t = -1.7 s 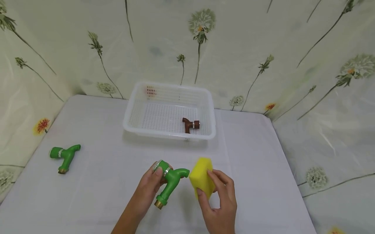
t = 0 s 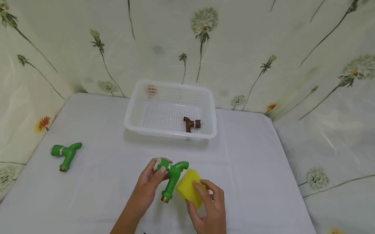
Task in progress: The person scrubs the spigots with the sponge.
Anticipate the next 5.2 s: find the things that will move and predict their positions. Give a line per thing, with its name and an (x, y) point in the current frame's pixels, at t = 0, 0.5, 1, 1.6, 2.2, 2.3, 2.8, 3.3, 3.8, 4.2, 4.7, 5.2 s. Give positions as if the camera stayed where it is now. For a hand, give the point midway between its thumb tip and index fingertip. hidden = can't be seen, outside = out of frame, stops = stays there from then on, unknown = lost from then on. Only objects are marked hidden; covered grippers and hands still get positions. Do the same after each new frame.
yellow sponge: (191, 188) (184, 196) (188, 200) (196, 185) (194, 180) (196, 179) (190, 175) (207, 172) (196, 180) (198, 181) (189, 192) (181, 193)
green plastic spigot: (173, 174) (172, 170) (175, 170) (180, 172) (174, 173) (173, 172) (172, 179) (180, 176) (180, 183) (177, 171) (170, 166) (172, 165)
left hand: (176, 164) (175, 160) (176, 164) (188, 174) (186, 173) (185, 173) (189, 181) (190, 179) (191, 182) (187, 175) (182, 168) (183, 169)
right hand: (197, 189) (193, 185) (201, 188) (206, 179) (201, 176) (203, 175) (198, 176) (214, 174) (207, 182) (206, 180) (198, 192) (192, 191)

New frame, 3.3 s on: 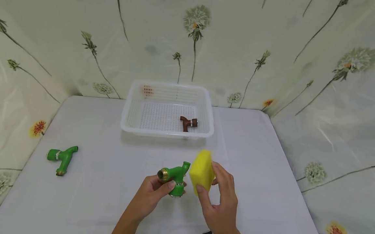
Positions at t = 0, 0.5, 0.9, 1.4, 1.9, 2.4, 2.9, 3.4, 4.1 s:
yellow sponge: (202, 172) (192, 179) (194, 180) (186, 192) (177, 192) (187, 191) (181, 191) (190, 188) (186, 190)
green plastic spigot: (176, 176) (176, 183) (173, 171) (166, 166) (168, 166) (167, 172) (172, 170) (175, 175) (175, 170)
left hand: (186, 179) (187, 182) (184, 175) (178, 168) (179, 169) (177, 170) (182, 176) stops
right hand: (209, 173) (202, 181) (202, 179) (195, 191) (188, 190) (194, 190) (192, 190) (198, 183) (197, 186)

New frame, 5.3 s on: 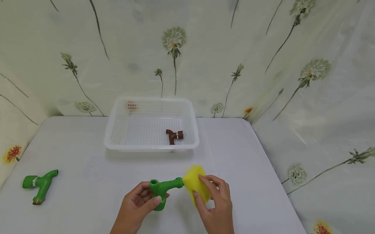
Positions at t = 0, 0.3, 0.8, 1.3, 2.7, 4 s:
yellow sponge: (197, 185) (193, 191) (171, 202) (172, 202) (171, 195) (172, 197)
green plastic spigot: (162, 189) (155, 182) (158, 182) (157, 186) (143, 178) (145, 178)
left hand: (169, 187) (163, 180) (165, 181) (164, 183) (153, 175) (154, 178)
right hand: (203, 182) (202, 185) (182, 192) (178, 191) (179, 186) (180, 186)

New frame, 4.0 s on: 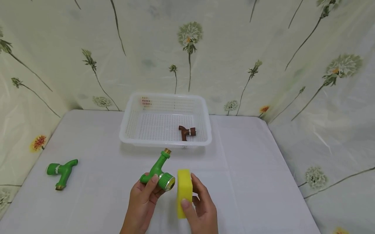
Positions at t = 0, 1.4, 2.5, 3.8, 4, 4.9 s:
yellow sponge: (185, 193) (188, 189) (200, 211) (198, 209) (198, 210) (195, 210)
green plastic spigot: (158, 173) (158, 172) (169, 127) (165, 132) stops
green plastic spigot: (63, 171) (63, 171) (63, 171) (63, 171) (63, 171) (87, 169)
left hand: (166, 173) (166, 170) (175, 126) (145, 125) (114, 137) (99, 165)
right hand: (192, 183) (195, 184) (206, 206) (204, 204) stops

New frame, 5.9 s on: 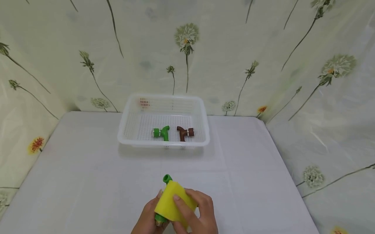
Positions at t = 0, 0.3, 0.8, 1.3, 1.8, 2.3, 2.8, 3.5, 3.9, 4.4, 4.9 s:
yellow sponge: (175, 203) (191, 191) (163, 208) (187, 192) (174, 203) (180, 197) (180, 193) (194, 175) (172, 181) (182, 171) (181, 176)
green plastic spigot: (163, 197) (166, 197) (168, 185) (165, 202) (160, 220) (161, 197) (163, 192) (165, 180) (160, 168) (162, 178) (160, 176)
left hand: (179, 191) (179, 188) (180, 207) (178, 191) (179, 191) (177, 189) (177, 183) (176, 173) (176, 172) (174, 169) (172, 169)
right hand: (183, 204) (195, 190) (172, 209) (192, 191) (181, 203) (186, 198) (186, 193) (197, 174) (180, 182) (186, 173) (185, 177)

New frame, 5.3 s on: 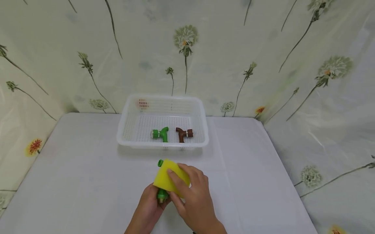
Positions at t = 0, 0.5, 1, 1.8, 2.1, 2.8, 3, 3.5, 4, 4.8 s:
yellow sponge: (171, 177) (196, 169) (167, 190) (197, 170) (180, 165) (195, 167) (194, 168) (187, 169) (197, 170) (168, 194)
green plastic spigot: (162, 192) (165, 175) (167, 170) (166, 174) (166, 183) (166, 173) (166, 173) (167, 176) (169, 175) (160, 170)
left hand: (176, 175) (173, 168) (175, 173) (175, 168) (178, 170) (174, 167) (175, 167) (178, 169) (178, 170) (170, 166)
right hand: (177, 180) (199, 169) (174, 191) (200, 169) (186, 167) (199, 165) (199, 167) (191, 169) (201, 168) (174, 194)

